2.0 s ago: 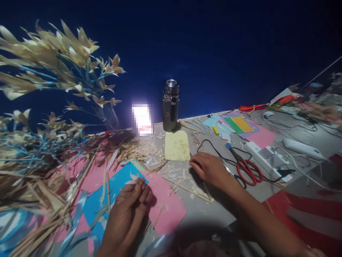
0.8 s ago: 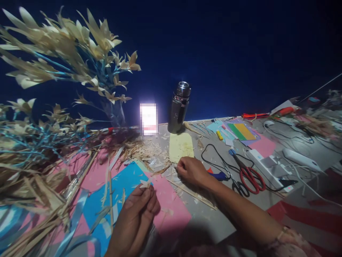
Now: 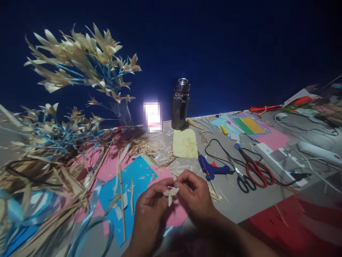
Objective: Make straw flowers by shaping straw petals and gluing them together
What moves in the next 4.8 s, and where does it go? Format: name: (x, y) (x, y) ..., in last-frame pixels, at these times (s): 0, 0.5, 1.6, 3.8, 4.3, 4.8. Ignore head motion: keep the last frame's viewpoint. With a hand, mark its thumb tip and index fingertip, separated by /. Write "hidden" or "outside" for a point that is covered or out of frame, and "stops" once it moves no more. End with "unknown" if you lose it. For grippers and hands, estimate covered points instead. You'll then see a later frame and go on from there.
small straw flower: (170, 194) (169, 198) (174, 198) (139, 184) (168, 195) (162, 196)
left hand: (172, 193)/(167, 198) (175, 203)/(170, 198) (178, 206)/(171, 202) (146, 186)/(146, 180) (170, 201)/(164, 198) (168, 200)/(160, 197)
right hand: (175, 185)/(178, 190) (178, 192)/(179, 186) (183, 193)/(184, 197) (163, 148)/(168, 153) (173, 195)/(178, 197) (183, 188)/(180, 191)

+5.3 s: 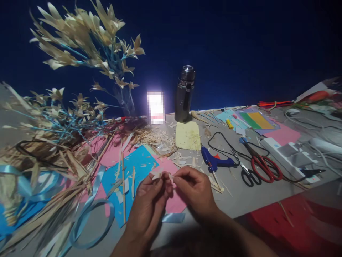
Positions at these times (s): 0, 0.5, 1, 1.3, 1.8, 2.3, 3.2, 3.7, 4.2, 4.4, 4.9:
small straw flower: (163, 176) (173, 191) (174, 194) (170, 176) (168, 173) (164, 172) (181, 157) stops
blue hot glue gun: (213, 161) (213, 161) (213, 161) (213, 161) (213, 161) (213, 161) (221, 170) (207, 176) (210, 175) (208, 176) (212, 154)
left hand: (166, 178)/(161, 177) (168, 189)/(170, 192) (173, 190)/(171, 193) (172, 183)/(167, 177) (169, 175)/(163, 173) (167, 173)/(158, 172) (182, 153)/(173, 155) (180, 156)/(173, 158) (180, 155)/(174, 159) (180, 156)/(176, 159) (179, 158)/(172, 163)
right hand: (174, 179)/(174, 181) (176, 179)/(176, 185) (178, 180)/(183, 184) (181, 169)/(183, 177) (177, 166)/(180, 175) (197, 166)/(194, 167) (219, 169)/(214, 169) (205, 173)/(205, 178) (205, 173)/(208, 177) (206, 172)/(206, 178) (220, 160)/(212, 154)

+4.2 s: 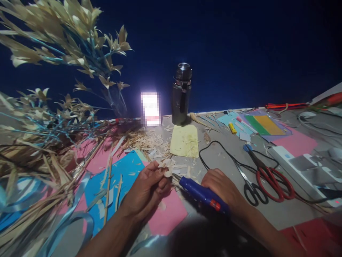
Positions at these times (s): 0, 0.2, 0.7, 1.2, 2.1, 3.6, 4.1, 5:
small straw flower: (167, 173) (166, 173) (167, 173) (173, 187) (174, 182) (174, 183) (177, 188) (178, 189)
blue hot glue gun: (203, 195) (200, 196) (209, 165) (213, 171) stops
left hand: (168, 168)/(162, 172) (168, 169)/(165, 172) (166, 173)/(159, 177) (174, 180)/(167, 181) (177, 188)/(172, 187) (175, 187)/(174, 193) (177, 189)/(176, 198) (177, 188)/(180, 193)
right hand: (198, 190)/(202, 194) (200, 189)/(200, 195) (219, 172)/(210, 164) (181, 187)/(183, 191) (189, 179)/(189, 183) (181, 184)/(180, 182) (183, 183)/(181, 190) (181, 186)/(181, 192)

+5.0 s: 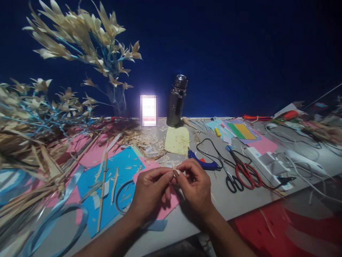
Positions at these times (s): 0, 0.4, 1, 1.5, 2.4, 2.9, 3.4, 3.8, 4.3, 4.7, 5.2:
small straw flower: (175, 173) (175, 175) (172, 171) (170, 164) (168, 168) (164, 168) (164, 166) (167, 171) (169, 171) (175, 174) (174, 178)
left hand: (174, 173)/(176, 179) (171, 174)/(172, 177) (170, 170)/(170, 174) (167, 168)/(166, 170) (169, 173)/(166, 175) (166, 171)/(163, 173) (167, 170)/(162, 171) (168, 174)/(165, 176) (172, 172)/(166, 174) (177, 179)/(171, 174) (169, 177)/(170, 178)
right hand: (178, 171)/(178, 175) (181, 171)/(179, 176) (177, 174)/(174, 176) (178, 162)/(173, 171) (175, 158)/(173, 170) (171, 167)/(167, 170) (169, 172)/(166, 169) (168, 175)/(167, 173) (176, 170)/(172, 172) (176, 168)/(175, 174) (181, 170)/(177, 173)

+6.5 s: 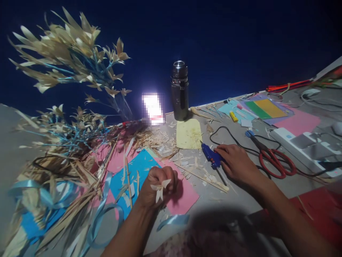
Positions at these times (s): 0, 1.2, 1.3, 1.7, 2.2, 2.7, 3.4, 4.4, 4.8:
small straw flower: (160, 189) (186, 177) (186, 178) (188, 181) (193, 184) (182, 175) (170, 164) (174, 167) (186, 176)
blue hot glue gun: (212, 156) (219, 162) stops
left hand: (167, 185)/(163, 190) (186, 179)/(183, 178) (187, 180)/(183, 178) (189, 182)/(183, 182) (193, 186)/(188, 188) (184, 180)/(182, 181) (175, 167)/(173, 168) (176, 171)/(174, 172) (186, 176)/(183, 174)
right hand: (222, 160)/(215, 151) (193, 181)/(185, 181) (193, 182)/(184, 181) (195, 181)/(188, 182) (196, 183)/(196, 191) (198, 176)/(197, 182) (187, 177)/(189, 182) (187, 171)/(185, 175) (185, 171)/(187, 172)

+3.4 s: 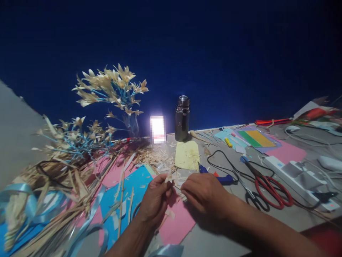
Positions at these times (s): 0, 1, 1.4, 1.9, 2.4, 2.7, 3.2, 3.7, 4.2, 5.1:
small straw flower: (169, 178) (173, 181) (184, 192) (194, 180) (189, 187) (190, 187) (190, 189) (183, 191) (168, 176) (175, 185)
left hand: (175, 180)/(171, 183) (175, 184)/(172, 187) (184, 191)/(181, 190) (165, 174)/(162, 182) (182, 193)/(178, 193) (181, 191)/(174, 195) (175, 181)/(176, 183) (183, 191)/(180, 194) (173, 179)/(169, 181) (177, 185)/(172, 188)
right hand: (184, 193)/(186, 200) (185, 187)/(182, 192) (183, 186)/(185, 189) (193, 178)/(193, 180) (190, 181)/(191, 185) (190, 182)/(190, 185) (189, 184)/(189, 187) (187, 183)/(185, 186) (185, 189)/(185, 193) (185, 193)/(184, 195)

